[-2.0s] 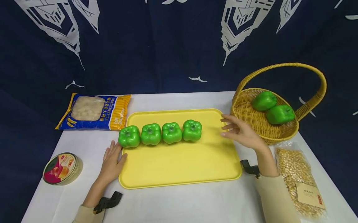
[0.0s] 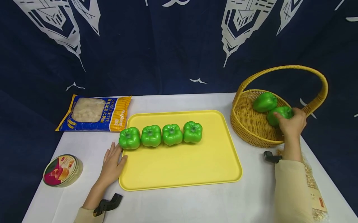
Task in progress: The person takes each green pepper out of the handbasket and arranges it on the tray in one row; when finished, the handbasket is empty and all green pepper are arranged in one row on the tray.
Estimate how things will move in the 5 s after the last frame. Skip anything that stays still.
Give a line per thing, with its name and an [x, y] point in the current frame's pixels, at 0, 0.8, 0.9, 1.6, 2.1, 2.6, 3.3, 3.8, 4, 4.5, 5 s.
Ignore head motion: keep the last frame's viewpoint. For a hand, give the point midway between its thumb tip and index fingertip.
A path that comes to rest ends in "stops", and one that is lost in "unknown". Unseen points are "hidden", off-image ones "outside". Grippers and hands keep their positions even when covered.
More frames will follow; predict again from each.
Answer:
green bell pepper: [280, 116] [277, 114] [277, 114] [278, 113] [289, 109] [286, 107] [234, 120] [216, 131] [215, 133] [211, 133] [210, 133]
right hand: [289, 110] [285, 112] [285, 111] [288, 111] [298, 107] [296, 106] [243, 120] [223, 131] [221, 132] [217, 132] [216, 132]

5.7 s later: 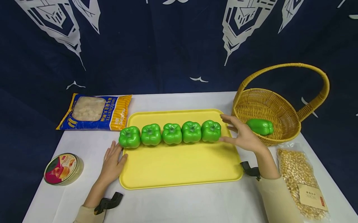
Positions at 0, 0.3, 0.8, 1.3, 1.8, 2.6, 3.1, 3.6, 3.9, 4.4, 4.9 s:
green bell pepper: [260, 127] [260, 127] [260, 127] [260, 127] [260, 127] [259, 126] [259, 125] [262, 122] [262, 119] [251, 117] [243, 125]
right hand: [224, 127] [244, 118] [281, 106] [275, 109] [263, 116] [258, 120] [259, 120] [266, 116] [266, 114] [258, 114] [248, 123]

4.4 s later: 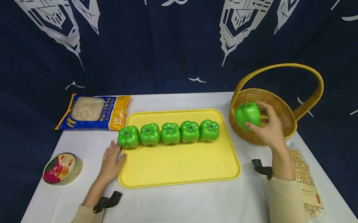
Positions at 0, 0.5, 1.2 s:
green bell pepper: [248, 116] [240, 123] hidden
right hand: [255, 113] [246, 122] unknown

